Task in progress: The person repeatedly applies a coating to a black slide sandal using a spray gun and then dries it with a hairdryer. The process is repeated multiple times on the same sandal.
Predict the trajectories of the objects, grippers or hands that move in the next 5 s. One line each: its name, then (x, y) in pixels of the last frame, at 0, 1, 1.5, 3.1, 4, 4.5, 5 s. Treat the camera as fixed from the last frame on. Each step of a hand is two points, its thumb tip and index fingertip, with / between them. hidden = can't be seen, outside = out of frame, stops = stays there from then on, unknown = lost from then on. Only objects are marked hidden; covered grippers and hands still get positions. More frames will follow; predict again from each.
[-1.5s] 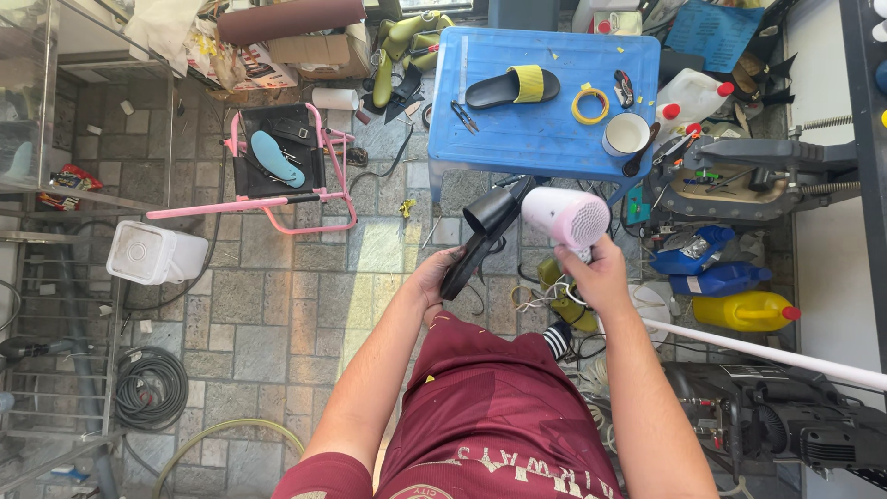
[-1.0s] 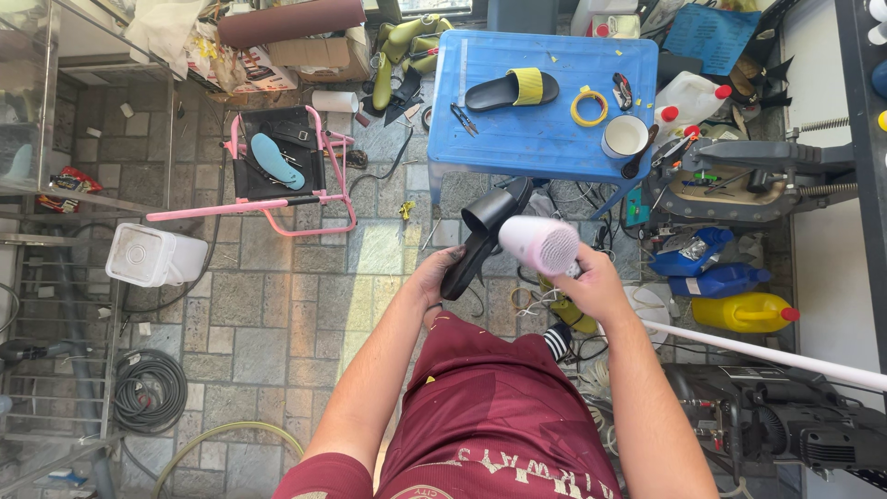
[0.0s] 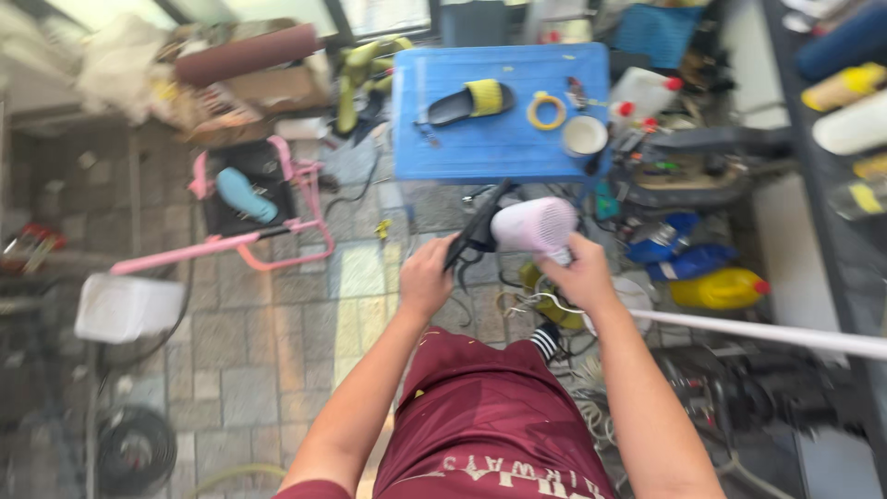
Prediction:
black slide sandal: (475, 227) (514, 235) (500, 247) (502, 209) (531, 224) (534, 221) (508, 241)
pink and white hairdryer: (535, 227) (615, 221) (578, 209) (668, 271) outside hidden hidden
left hand: (450, 262)/(457, 232) (488, 251)/(490, 229) (479, 259)/(479, 234) (483, 242)/(505, 230) (506, 248)/(531, 241) (507, 258)/(505, 222) (467, 247)/(489, 218)
right hand: (540, 256)/(545, 238) (601, 256)/(610, 239) (569, 242)/(576, 224) (644, 304)/(662, 297) outside unknown

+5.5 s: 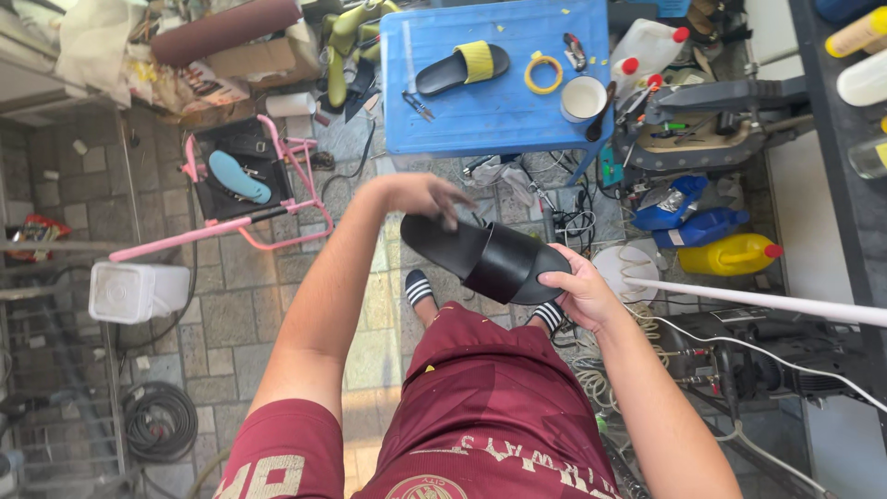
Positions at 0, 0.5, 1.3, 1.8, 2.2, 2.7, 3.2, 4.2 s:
black slide sandal: (485, 258) (472, 193) (471, 173) (476, 188) (489, 181) (491, 198) (487, 208) (503, 231)
left hand: (439, 226)/(472, 204) (415, 233)/(445, 209) (482, 253)/(464, 208) (404, 199)/(432, 187) (420, 190)/(426, 180) (465, 211)/(451, 175) (484, 238)/(468, 176) (453, 230)/(445, 180)
right hand: (542, 276)/(536, 248) (490, 250)/(506, 225) (499, 238)/(503, 212) (523, 244)/(516, 218) (526, 241)/(535, 215) (530, 244)/(537, 215) (529, 249)/(534, 220) (554, 245)/(549, 217)

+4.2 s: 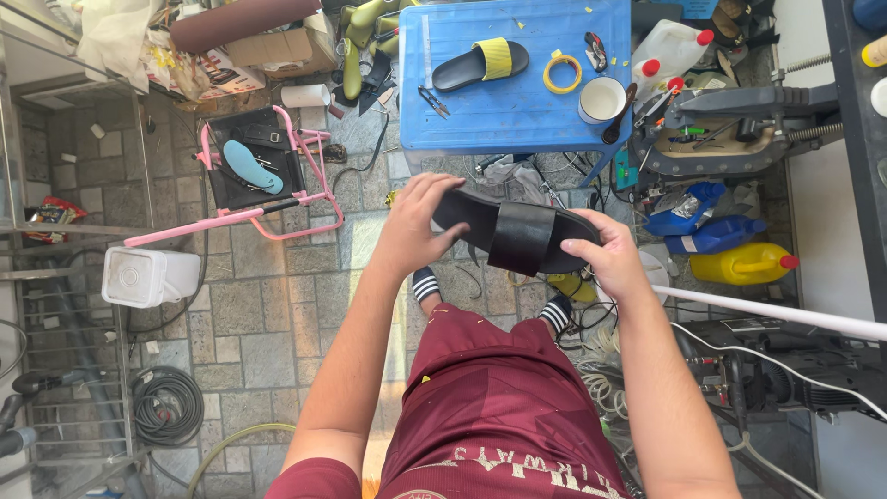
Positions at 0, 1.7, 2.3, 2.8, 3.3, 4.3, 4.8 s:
black slide sandal: (514, 231) (540, 185) (506, 152) (483, 134) (482, 146) (470, 135) (465, 136)
metal spray gun with cup: hidden outside hidden hidden (672, 292) (548, 155) (524, 157)
left hand: (464, 229)/(458, 178) (520, 209)/(520, 196) (480, 185)/(471, 161) (453, 175)/(448, 150) (441, 175)/(447, 150) (427, 171)/(436, 145) (425, 172)/(431, 147)
right hand: (564, 247)/(560, 218) outside unknown

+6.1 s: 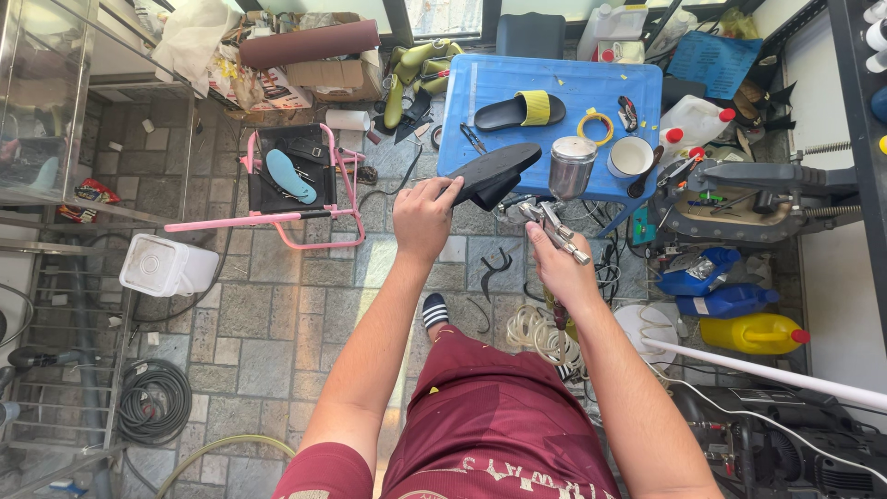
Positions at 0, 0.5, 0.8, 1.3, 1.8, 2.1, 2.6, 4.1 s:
metal spray gun with cup: (559, 208) (559, 205) (548, 205) (537, 213) (544, 214) (549, 211) (571, 208) (546, 216)
right hand: (531, 225)/(534, 251) (537, 223)/(540, 238) (528, 230)/(532, 243) (514, 239)/(520, 256) (518, 235)/(521, 252) (524, 231)/(530, 252) (540, 224)/(545, 240) (521, 238)/(524, 255)

